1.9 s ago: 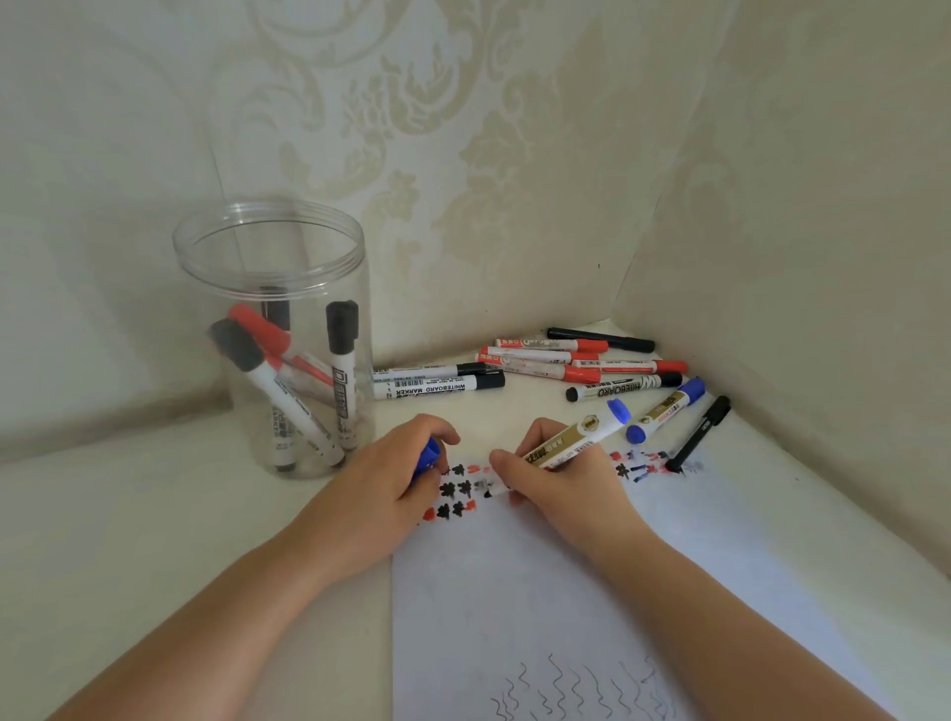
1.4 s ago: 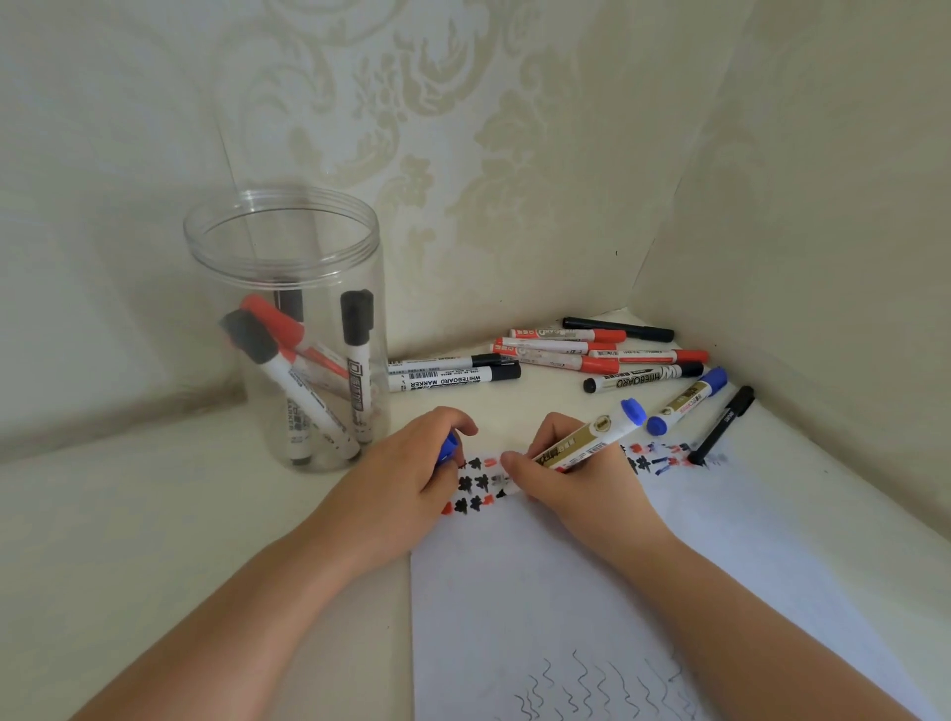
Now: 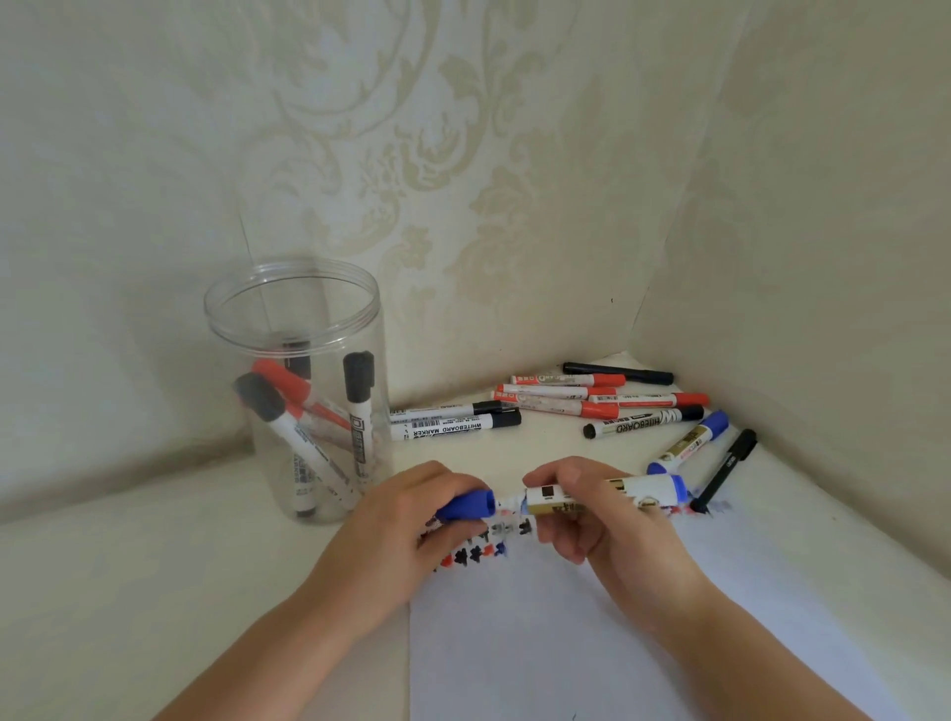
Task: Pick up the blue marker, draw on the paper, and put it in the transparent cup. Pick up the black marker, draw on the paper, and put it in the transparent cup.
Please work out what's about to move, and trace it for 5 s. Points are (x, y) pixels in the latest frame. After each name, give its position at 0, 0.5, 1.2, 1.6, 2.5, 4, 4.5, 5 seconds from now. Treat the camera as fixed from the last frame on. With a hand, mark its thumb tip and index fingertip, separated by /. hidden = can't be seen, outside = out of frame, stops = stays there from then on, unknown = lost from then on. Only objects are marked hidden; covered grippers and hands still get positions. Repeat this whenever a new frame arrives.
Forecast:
blue marker with gold label: (594, 495) (584, 480) (573, 484) (319, 251) (317, 411) stops
blue marker cap: (468, 505) (475, 500) (492, 504) (195, 302) (295, 389) stops
black-capped whiteboard marker: (453, 425) (453, 425) (453, 425) (453, 425) (462, 426) (609, 478) (607, 496) (607, 498)
black marker cap: (507, 419) (507, 419) (507, 419) (507, 419) hidden (448, 478) (465, 491) (471, 499)
left hand: (489, 524)/(493, 496) (503, 514)/(503, 490) (512, 525)/(505, 510) (263, 289)/(203, 268) (389, 397)/(418, 392) (483, 471)/(486, 462) (476, 500)/(488, 464) (481, 510)/(507, 464)
right hand: (561, 475)/(526, 492) (541, 472)/(546, 487) (526, 481)/(535, 495) (548, 436)/(540, 446) (480, 424)/(459, 399) (551, 466)/(538, 483) (534, 502)/(564, 521) (531, 509)/(564, 527)

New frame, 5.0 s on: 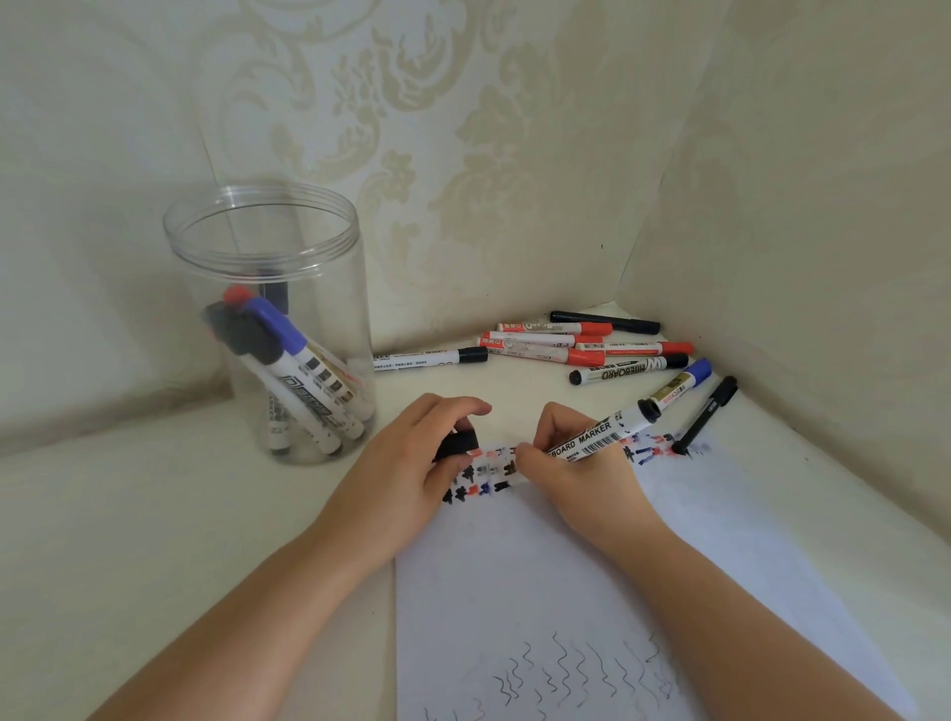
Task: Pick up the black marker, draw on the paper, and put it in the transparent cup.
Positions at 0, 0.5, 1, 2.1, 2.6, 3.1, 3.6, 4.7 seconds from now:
black-capped whiteboard marker: (591, 439) (611, 439) (594, 443) (477, 326) (324, 338) (315, 368) stops
black marker cap: (456, 443) (462, 444) (472, 451) (386, 341) (331, 335) (283, 329) stops
black-capped whiteboard marker: (423, 358) (423, 358) (423, 358) (423, 358) (423, 358) (437, 355) (490, 344) (600, 459)
black marker cap: (473, 354) (473, 354) (473, 354) (473, 354) (473, 354) (465, 356) (506, 413) (495, 491)
left hand: (467, 451)/(493, 405) (470, 456)/(485, 433) (478, 466)/(487, 442) (396, 339)/(396, 307) (266, 184)/(293, 201) (445, 375)/(466, 364) (467, 415)/(478, 398) (560, 500)/(541, 495)
right hand: (516, 450)/(548, 465) (525, 435)/(550, 449) (505, 442)/(530, 448) (516, 413)/(504, 411) (493, 362)/(487, 371) (452, 357)/(441, 330) (483, 369)/(485, 369) (532, 452)/(558, 483)

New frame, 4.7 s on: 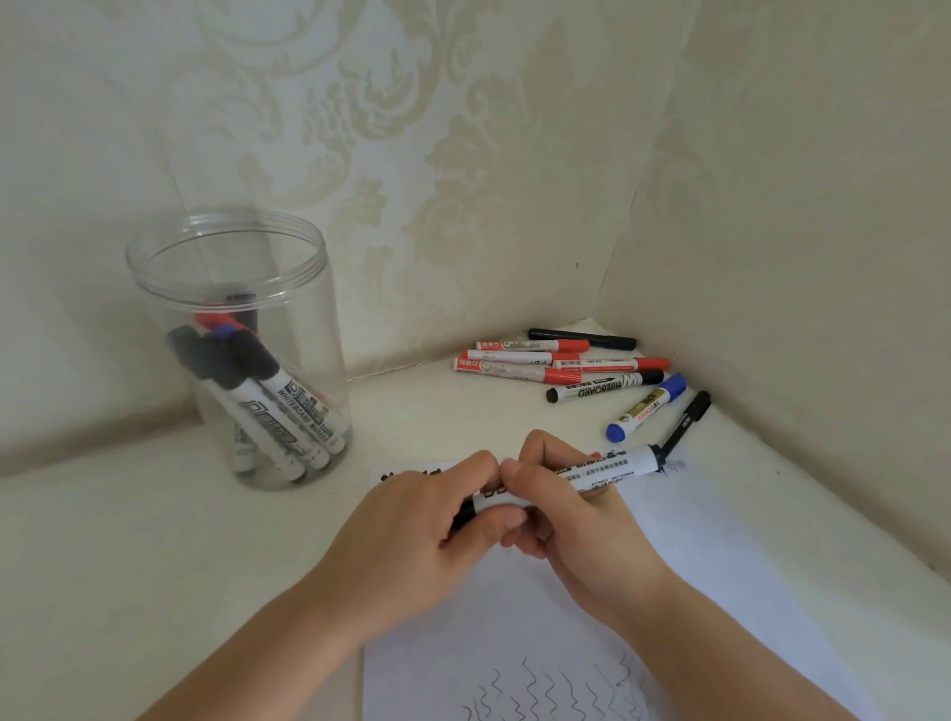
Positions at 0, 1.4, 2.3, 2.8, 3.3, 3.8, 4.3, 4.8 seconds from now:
black-capped whiteboard marker: (562, 482) (601, 459) (586, 454) (609, 454) (605, 457) (565, 456) (563, 463) (296, 300)
black marker cap: (462, 514) (438, 468) (439, 473) (447, 471) (459, 475) (460, 472) (470, 477) (222, 295)
left hand: (525, 522)/(509, 517) (459, 485)/(457, 445) (458, 484)/(461, 458) (457, 484)/(465, 456) (480, 495)/(474, 465) (482, 492)/(484, 466) (484, 488)/(471, 494) (224, 290)/(211, 256)
right hand: (501, 474)/(526, 505) (512, 470)/(536, 479) (506, 470)/(537, 486) (510, 453)/(534, 463) (520, 453)/(539, 468) (546, 436)/(509, 455) (514, 441)/(533, 478) (453, 426)/(448, 452)

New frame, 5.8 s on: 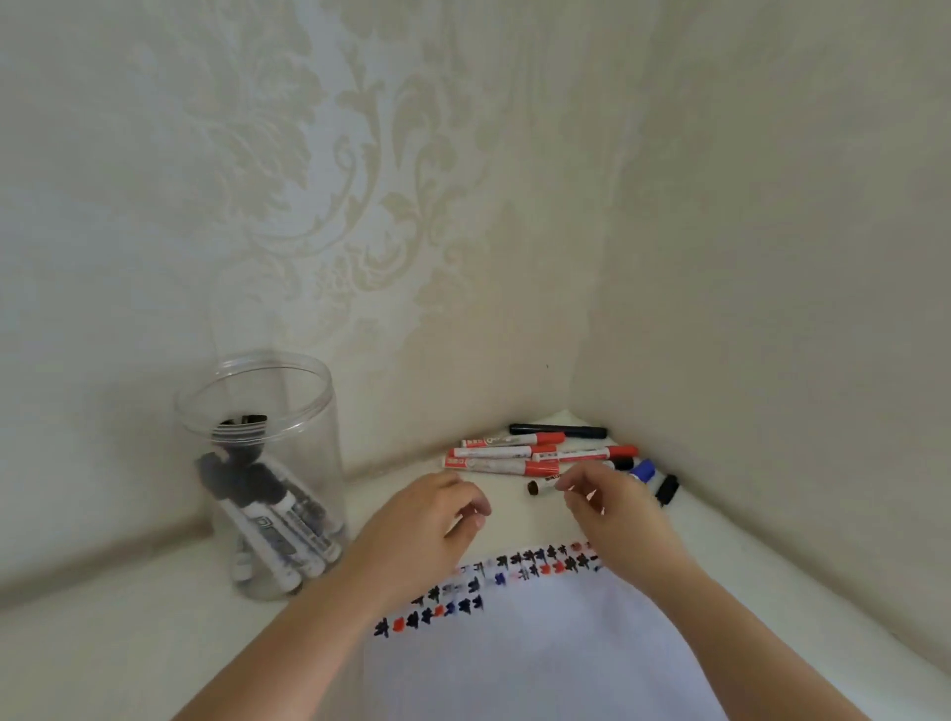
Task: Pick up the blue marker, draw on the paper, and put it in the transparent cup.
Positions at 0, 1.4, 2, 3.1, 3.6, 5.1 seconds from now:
blue marker with gold label: (637, 476) (571, 515) (554, 536) (580, 532) (572, 537) (214, 390)
blue marker cap: (643, 471) (460, 544) (439, 547) (450, 542) (456, 558) (131, 388)
left hand: (487, 503)/(500, 502) (509, 547)/(499, 513) (457, 554)/(461, 527) (452, 549)/(472, 508) (466, 574)/(471, 547) (120, 375)/(126, 346)
right hand: (576, 489)/(557, 487) (526, 502)/(514, 520) (489, 552)/(513, 573) (502, 544)/(529, 564) (537, 507)/(509, 537) (479, 508)/(504, 544)

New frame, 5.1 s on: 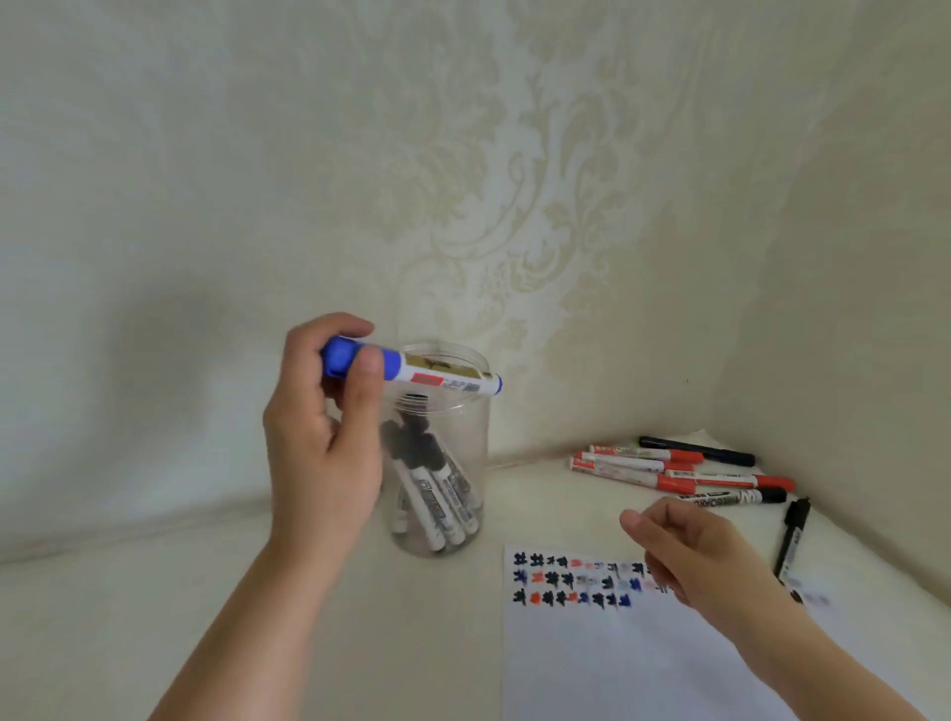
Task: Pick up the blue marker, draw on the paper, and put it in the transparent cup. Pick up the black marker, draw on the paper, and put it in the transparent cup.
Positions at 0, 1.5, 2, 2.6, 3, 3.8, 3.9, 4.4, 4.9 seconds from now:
blue marker with gold label: (412, 367) (458, 449) stops
blue marker cap: (361, 358) (454, 432) stops
slim black marker: (789, 547) (776, 546) (730, 548) (709, 554) (722, 572) (718, 574) (718, 578) (726, 562) (675, 565)
slim black marker cap: (796, 514) (787, 511) (693, 517) (565, 526) (572, 545) (581, 556) (583, 557) (583, 549) (604, 560)
left hand: (365, 346)/(370, 325) (656, 538)/(672, 544) (674, 570)/(667, 582) (560, 539)/(589, 523) (581, 558)/(595, 535) (588, 576)/(599, 557) (593, 576)/(602, 558) (585, 568)/(597, 549) (618, 580)/(623, 559)
right hand: (616, 509)/(639, 549) (816, 620)/(778, 585) (673, 561)/(686, 553) (670, 545)/(660, 548) (663, 573)/(683, 588) (663, 576)/(690, 592) (662, 574)/(689, 591) (655, 554)/(688, 570) (652, 546)/(625, 558)

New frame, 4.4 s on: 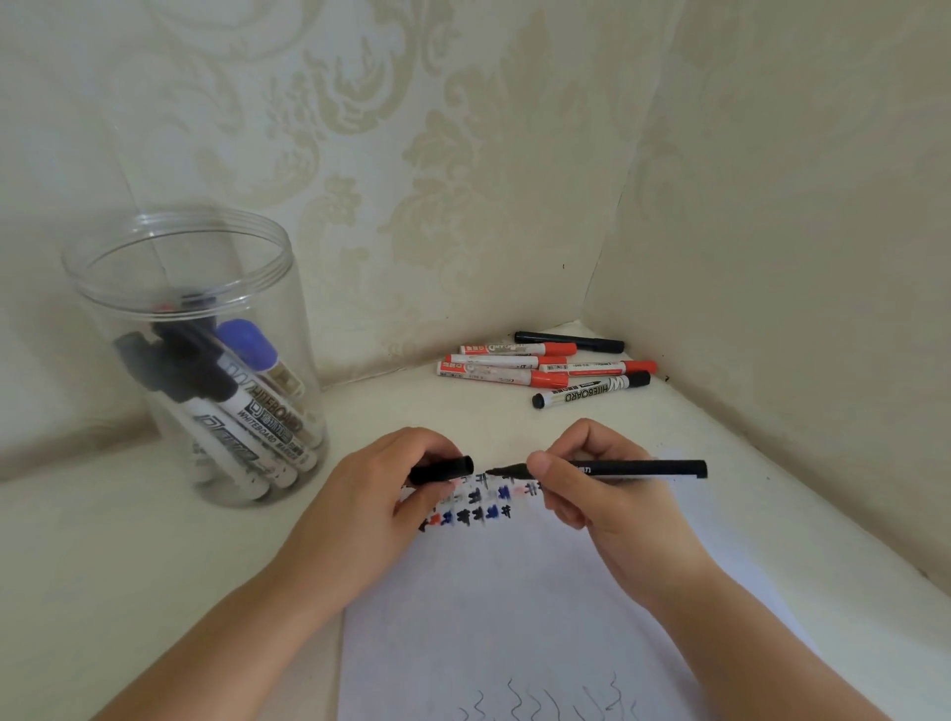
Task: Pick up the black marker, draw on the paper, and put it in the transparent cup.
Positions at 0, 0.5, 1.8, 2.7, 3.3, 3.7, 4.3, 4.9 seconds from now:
slim black marker: (597, 470) (539, 482) (40, 243) hidden hidden hidden hidden hidden
slim black marker cap: (441, 470) (461, 484) outside hidden hidden hidden hidden hidden
black-capped whiteboard marker: (591, 389) (591, 389) (591, 389) (584, 391) (629, 387) (623, 467) (634, 442) (618, 459)
black marker cap: (639, 379) (639, 379) (639, 379) (583, 402) (530, 423) (513, 440) (485, 469) (453, 475)
left hand: (449, 486)/(462, 464) (481, 499)/(489, 472) outside (514, 394)/(526, 385) (589, 419)/(610, 414) (562, 513)/(545, 517) (532, 479)/(522, 444) (471, 483)/(493, 447)
right hand: (523, 464)/(556, 479) (518, 458)/(489, 474) (401, 380)/(411, 418) (619, 401)/(588, 363) (579, 397)/(605, 390) (549, 468)/(573, 491) (574, 437)/(563, 443) (537, 467)/(563, 490)

